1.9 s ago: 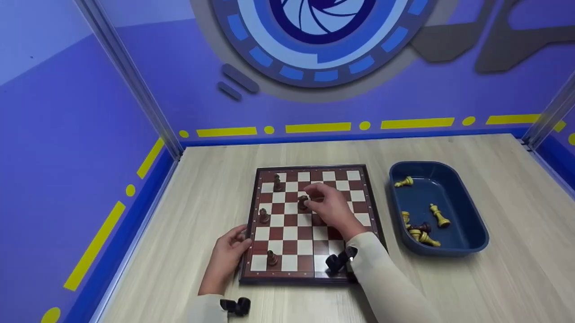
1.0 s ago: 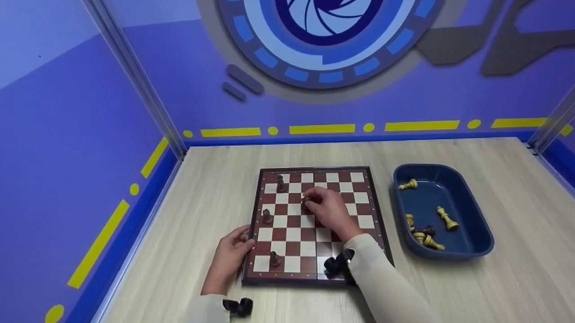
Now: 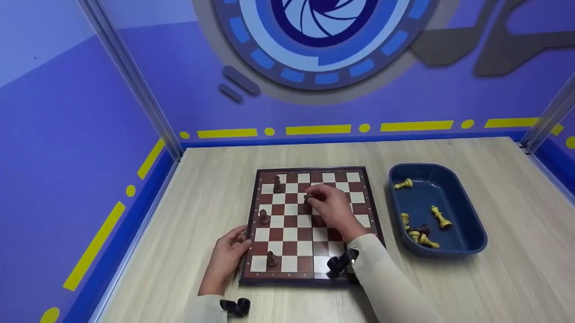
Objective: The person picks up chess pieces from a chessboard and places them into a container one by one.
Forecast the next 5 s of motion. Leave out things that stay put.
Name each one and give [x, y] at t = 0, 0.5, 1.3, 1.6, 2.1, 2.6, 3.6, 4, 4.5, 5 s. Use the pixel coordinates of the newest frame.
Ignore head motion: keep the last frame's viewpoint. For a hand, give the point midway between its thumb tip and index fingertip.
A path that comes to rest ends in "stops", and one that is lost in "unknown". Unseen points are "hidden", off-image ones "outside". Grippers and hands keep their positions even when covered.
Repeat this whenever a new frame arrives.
dark brown chess piece: [307, 203] [315, 201] [328, 197] [333, 198] [344, 194] [355, 193] [381, 189] [390, 189] [398, 192] [403, 193]
right hand: [311, 199] [318, 198] [330, 194] [336, 194] [347, 191] [358, 190] [385, 186] [394, 185] [402, 187] [407, 189]

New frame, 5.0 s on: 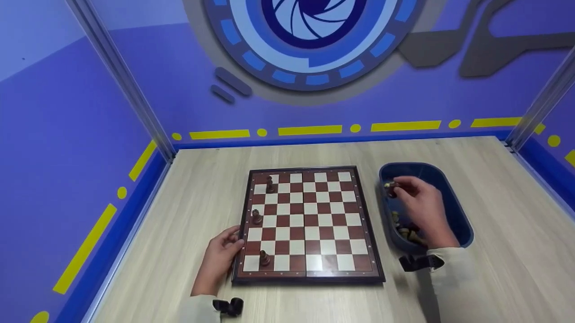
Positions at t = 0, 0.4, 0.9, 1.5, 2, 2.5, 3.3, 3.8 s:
dark brown chess piece: [393, 191] [397, 193] [401, 196] hidden hidden hidden [420, 221] [420, 221]
right hand: [396, 187] [399, 188] [402, 191] [414, 189] [410, 190] [393, 191] [367, 198] [349, 205]

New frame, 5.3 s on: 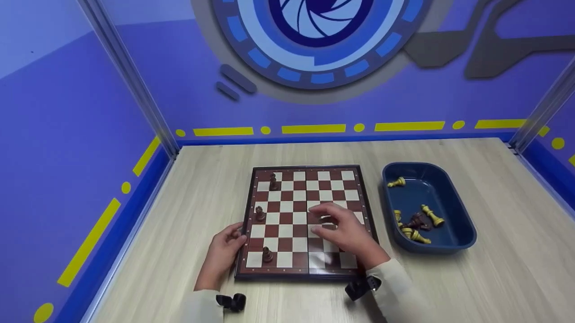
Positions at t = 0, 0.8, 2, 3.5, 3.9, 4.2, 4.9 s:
dark brown chess piece: [267, 255] [267, 255] [267, 255] [267, 254] [268, 253] [272, 250] [288, 241]
right hand: [313, 223] [295, 234] [271, 246] [268, 253] [269, 249] [274, 245] [291, 236]

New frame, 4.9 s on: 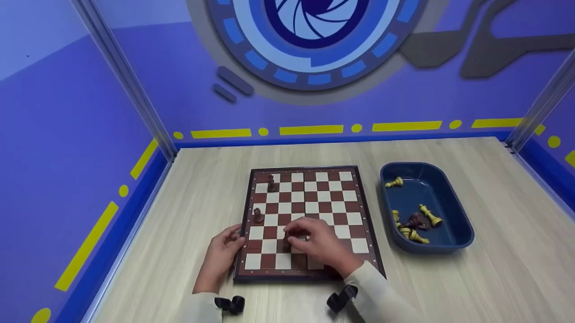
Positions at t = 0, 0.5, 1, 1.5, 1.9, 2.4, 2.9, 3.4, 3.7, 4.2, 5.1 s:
dark brown chess piece: [287, 242] [303, 232] [316, 225] [332, 217] [345, 210] [360, 202] [376, 195] [393, 193] [398, 195] [403, 190] [413, 182]
right hand: [290, 238] [305, 229] [319, 223] [335, 214] [348, 208] [364, 199] [381, 193] [397, 190] [401, 191] [404, 192] [384, 190]

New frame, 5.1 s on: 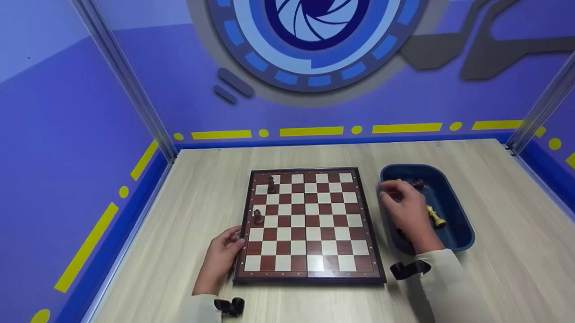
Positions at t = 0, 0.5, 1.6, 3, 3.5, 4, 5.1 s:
right hand: [384, 192] [368, 192] [337, 193] [300, 200] [289, 202] [279, 204] [260, 213]

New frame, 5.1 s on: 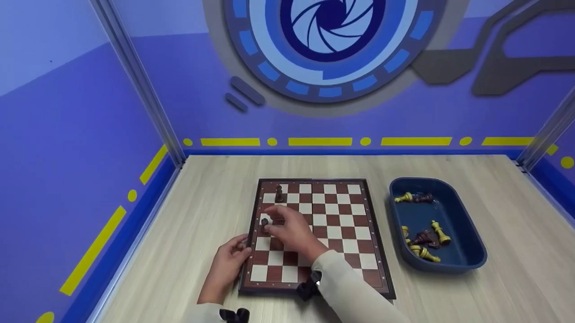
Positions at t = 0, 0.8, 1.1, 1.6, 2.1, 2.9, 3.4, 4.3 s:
dark brown chess piece: [265, 225] [265, 226] [265, 226] [268, 224] [275, 221] [302, 218] [317, 215] [347, 204]
right hand: [268, 222] [265, 225] [266, 225] [269, 222] [276, 218] [304, 216] [320, 212] [350, 201]

